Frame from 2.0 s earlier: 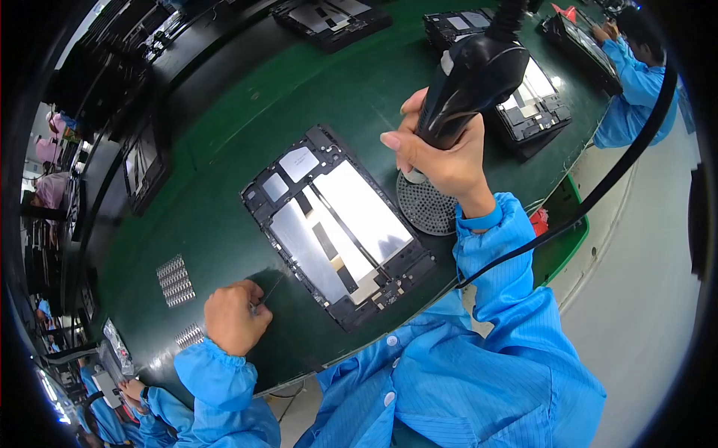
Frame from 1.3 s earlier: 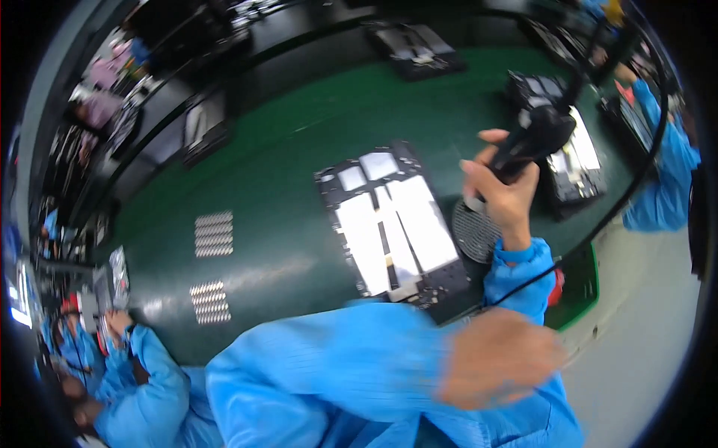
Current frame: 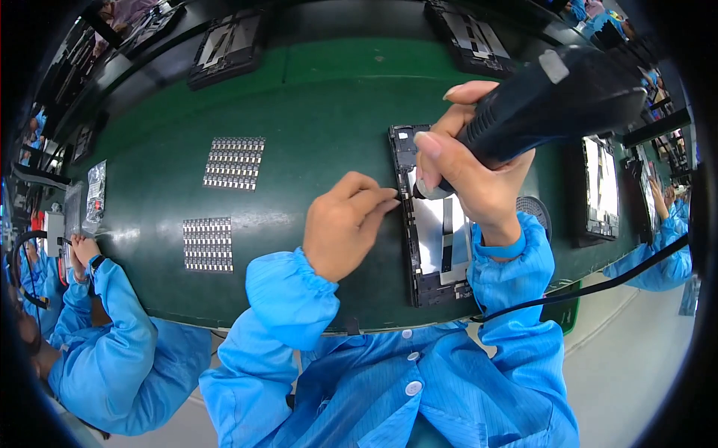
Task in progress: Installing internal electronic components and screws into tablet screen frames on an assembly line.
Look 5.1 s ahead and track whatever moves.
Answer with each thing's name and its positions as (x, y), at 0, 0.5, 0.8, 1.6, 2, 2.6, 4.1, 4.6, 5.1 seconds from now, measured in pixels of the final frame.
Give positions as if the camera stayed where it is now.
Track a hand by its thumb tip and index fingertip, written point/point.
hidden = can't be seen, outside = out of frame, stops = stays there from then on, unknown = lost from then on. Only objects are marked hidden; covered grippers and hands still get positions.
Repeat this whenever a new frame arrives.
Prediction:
black electric screwdriver: (527, 114) (486, 91) (493, 86) (492, 86) (483, 87) (514, 125) (575, 142) (600, 199) (583, 198)
tablet screen frame: (440, 218) (440, 218) (440, 218) (440, 218) (440, 218) (440, 218) (431, 203) (316, 103) (265, 47)
left hand: (389, 205)/(391, 193) (391, 216)/(388, 208) (389, 214)/(386, 208) (380, 211)/(385, 203) (382, 212)/(375, 205) (387, 218)/(383, 208) (421, 301)/(420, 263) (330, 167)/(314, 149) (176, 93)/(177, 84)
right hand: (424, 140)/(443, 96) (394, 126)/(410, 90) (400, 121)/(418, 86) (394, 122)/(412, 85) (390, 126)/(406, 96) (397, 157)/(423, 111) (492, 128)/(529, 86) (535, 186)/(569, 160) (525, 182)/(552, 169)

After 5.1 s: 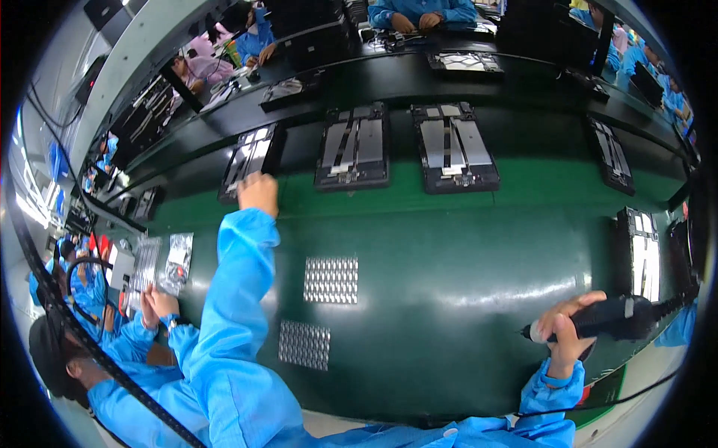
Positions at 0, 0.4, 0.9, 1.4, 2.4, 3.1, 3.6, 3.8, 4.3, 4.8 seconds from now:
black electric screwdriver: (606, 319) (621, 320) (632, 323) (635, 319) (640, 311) (632, 312) (607, 285) (576, 273) (550, 278) (544, 289)
tablet screen frame: (251, 159) (257, 156) (355, 240) (501, 303) (488, 319) stops
left hand: (264, 193)/(264, 184) (237, 197)/(237, 176) (315, 259)/(303, 234) (505, 367)/(507, 346) (346, 270)/(337, 254) (386, 282)/(385, 277) (443, 323)/(444, 316) (442, 322)/(442, 314) (455, 327)/(457, 315) (461, 329)/(460, 319)
right hand: (559, 313)/(585, 296) (586, 309)/(608, 299) (612, 311)/(622, 290) unknown

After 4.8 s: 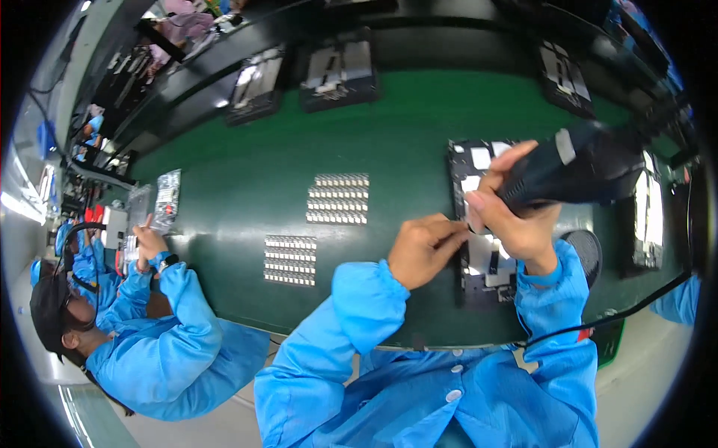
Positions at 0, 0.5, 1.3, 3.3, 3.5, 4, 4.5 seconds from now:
black electric screwdriver: (561, 174) (577, 168) hidden (528, 128) (527, 128) (523, 155) (430, 159)
tablet screen frame: (339, 71) (339, 71) (339, 71) (339, 71) (339, 71) (339, 71) (249, 91)
left hand: (465, 237)/(463, 226) (458, 237)/(458, 227) (455, 238)/(454, 230) (454, 193)/(451, 196) (455, 194)/(451, 195) (416, 151)/(409, 157) (246, 104)/(237, 116)

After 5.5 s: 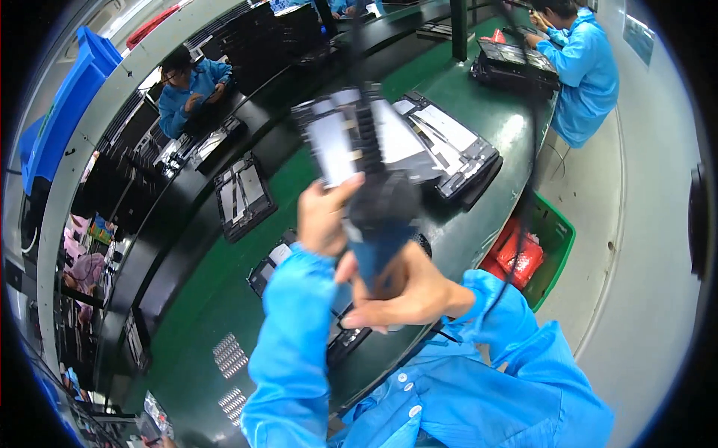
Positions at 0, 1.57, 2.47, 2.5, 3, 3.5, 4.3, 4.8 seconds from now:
black electric screwdriver: (379, 224) (390, 170) (256, 233) (249, 235) (236, 242) (237, 245) (300, 249) (306, 268)
tablet screen frame: (314, 297) (314, 297) (314, 297) (314, 297) (314, 297) (314, 297) (230, 214) (221, 211)
tablet screen frame: (361, 140) (422, 145) stops
tablet screen frame: (243, 196) (243, 196) (243, 196) (243, 196) (243, 196) (243, 196) (243, 196) (199, 246)
left hand: (357, 179)/(352, 170) (368, 361)/(356, 335) (374, 353)/(349, 325) (367, 350)/(341, 322) (358, 346)/(331, 319) (359, 346)/(334, 321) (262, 239)/(256, 226) (196, 292)/(193, 264)
right hand: (351, 326)/(337, 278) (350, 213)/(358, 193) (244, 275)/(239, 246) (235, 282)/(230, 255) (232, 291)/(230, 270) (237, 294)/(231, 273) (287, 301)/(277, 263) (295, 312)/(278, 272)

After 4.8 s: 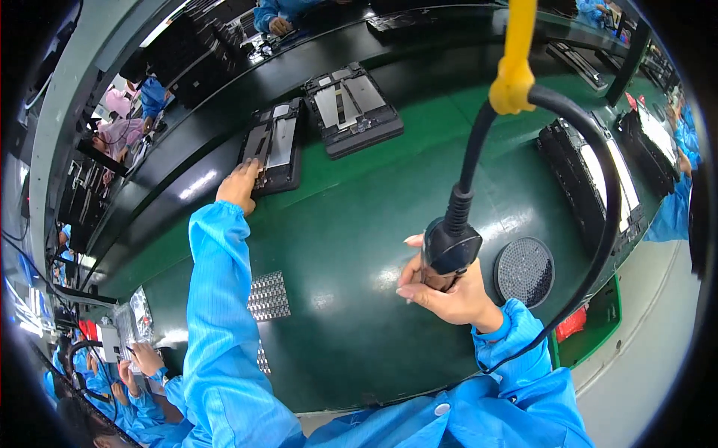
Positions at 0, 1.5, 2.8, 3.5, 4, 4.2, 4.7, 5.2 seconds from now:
black electric screwdriver: (449, 249) (593, 222) (458, 226) (361, 217) (355, 217) (356, 218) (341, 225) (597, 221)
tablet screen frame: (273, 146) (414, 276) stops
sheet of small circuit boards: (267, 296) (274, 292) (293, 328) (293, 328) (293, 328) (293, 328) (301, 329) (337, 324)
left hand: (245, 198)/(255, 164) (262, 295)/(259, 280) (354, 287)/(353, 281) (371, 268)/(368, 265) (369, 265)/(367, 264) (370, 265)/(368, 265) (309, 305)/(298, 282) (317, 305)/(306, 291)
right hand: (405, 293)/(409, 238) (610, 245)/(557, 192) (494, 272)/(386, 202) (380, 257)/(324, 211) (369, 260)/(322, 213) (369, 261)/(322, 217) (345, 280)/(314, 232) (623, 250)/(558, 187)

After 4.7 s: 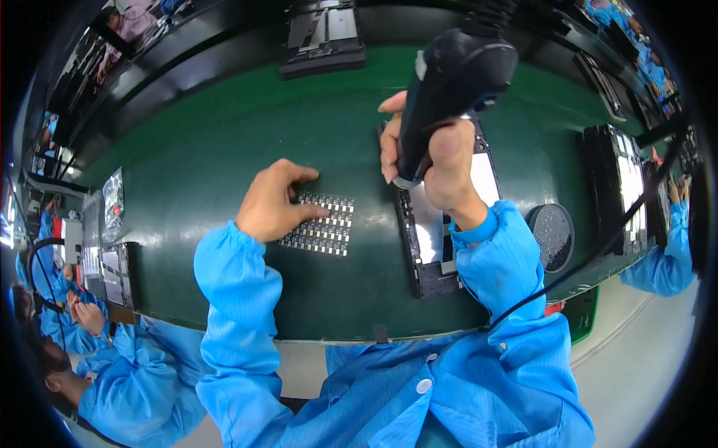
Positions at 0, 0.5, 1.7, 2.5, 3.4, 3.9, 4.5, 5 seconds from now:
black electric screwdriver: (443, 95) (627, 210) (618, 203) (640, 220) (612, 186) (625, 201) (613, 187) (607, 184)
sheet of small circuit boards: (320, 224) (363, 228) (382, 242) (382, 242) (341, 243) (423, 226) (423, 226) (335, 241)
left hand: (319, 206)/(313, 179) (328, 208)/(319, 190) (311, 218)/(305, 203) (527, 258)/(527, 238) (312, 239)/(302, 218) (470, 233)/(471, 222) (503, 260)/(509, 249) (316, 241)/(299, 217)
right hand: (459, 141)/(383, 107) (643, 242)/(601, 169) (617, 226)/(585, 180) (653, 250)/(620, 174) (621, 209)/(578, 159) (635, 233)/(593, 167) (624, 212)/(581, 157) (615, 208)/(571, 160)

